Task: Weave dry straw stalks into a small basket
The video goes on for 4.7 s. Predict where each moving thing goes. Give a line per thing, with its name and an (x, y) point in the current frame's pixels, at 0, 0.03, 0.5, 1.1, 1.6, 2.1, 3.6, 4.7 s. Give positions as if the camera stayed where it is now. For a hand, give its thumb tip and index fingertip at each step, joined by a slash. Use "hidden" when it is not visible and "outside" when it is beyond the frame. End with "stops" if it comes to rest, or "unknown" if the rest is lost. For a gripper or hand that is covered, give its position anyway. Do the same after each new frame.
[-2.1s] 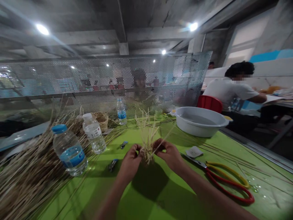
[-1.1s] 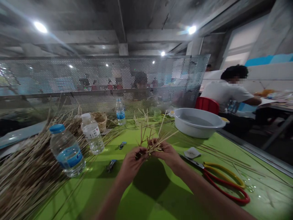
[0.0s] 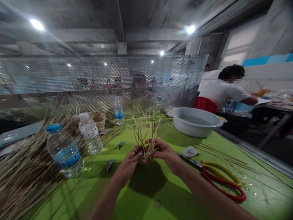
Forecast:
left hand: (147, 152)/(148, 149) (147, 152)/(148, 149) (148, 157)/(148, 147) (147, 153)/(146, 151) (145, 149)/(142, 144) (144, 148)/(143, 146) (147, 152)/(145, 147) (148, 157)/(145, 140)
right hand: (150, 155)/(147, 143) (150, 155)/(148, 145) (151, 158)/(148, 146) (153, 156)/(148, 140) (149, 152)/(146, 148) (148, 152)/(145, 151) (155, 147)/(153, 148) (152, 145)/(152, 144)

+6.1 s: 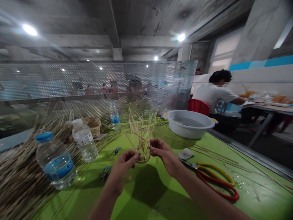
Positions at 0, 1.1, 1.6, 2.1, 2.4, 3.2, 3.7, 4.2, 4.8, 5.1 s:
partly woven straw basket: (143, 152) (146, 158) (145, 155) (144, 153) (146, 156) (144, 158) (142, 157) (144, 159) stops
left hand: (140, 155)/(139, 156) (147, 159)/(145, 160) (143, 157)/(140, 158) (141, 156)/(138, 157) (145, 158)/(141, 159) (146, 157)/(144, 157) (142, 154)/(143, 154) (144, 155)/(144, 158) (145, 156)/(144, 157) (144, 156)/(143, 160)
right hand: (150, 148)/(151, 144) (148, 149)/(149, 152) (149, 147)/(149, 148) (150, 148)/(149, 145) (148, 150)/(150, 147) (146, 156)/(150, 150) (147, 153)/(149, 149) (146, 154)/(146, 155) (148, 153)/(148, 155) (145, 156)/(145, 155)

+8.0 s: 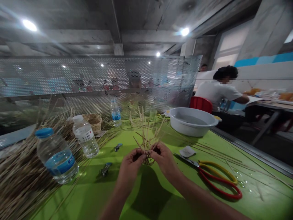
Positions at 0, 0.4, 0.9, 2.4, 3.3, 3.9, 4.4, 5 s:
right hand: (150, 151)/(152, 153) (147, 153)/(150, 154) (145, 154)/(146, 152) (148, 151)/(149, 153) (147, 152)/(148, 153) stops

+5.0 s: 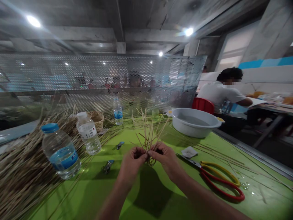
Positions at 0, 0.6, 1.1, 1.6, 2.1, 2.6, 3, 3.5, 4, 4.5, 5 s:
left hand: (149, 153)/(146, 154) (148, 151)/(144, 153) (146, 151)/(143, 153) (147, 152)/(144, 154) (148, 152)/(147, 152) (148, 152)/(147, 153) (146, 150)/(145, 152) (147, 149)/(145, 152) (149, 153)/(148, 151) (147, 151)/(145, 152) (143, 147)/(144, 150)

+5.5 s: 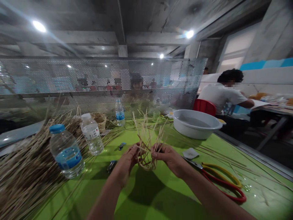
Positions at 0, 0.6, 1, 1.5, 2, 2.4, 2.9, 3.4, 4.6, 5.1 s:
partly woven straw basket: (147, 158) (149, 159) (149, 158) (150, 161) (149, 162) (149, 161) (148, 156) (145, 153) (140, 148) (141, 151)
left hand: (139, 147)/(143, 145) (144, 152)/(143, 147) (141, 150)/(142, 146) (145, 154)/(146, 152) (148, 154)/(148, 152) (149, 154)/(149, 152) (146, 151)/(147, 146) (139, 145)/(143, 140) (135, 144)/(138, 140) (133, 143)/(141, 141)
right hand: (152, 155)/(153, 155) (154, 150)/(154, 150) (155, 149)/(154, 149) (152, 152)/(152, 153) (150, 153)/(150, 155) (150, 153)/(152, 154) (150, 153)/(150, 153) (151, 154)/(152, 156) (148, 154)/(150, 140) (144, 162)/(146, 141)

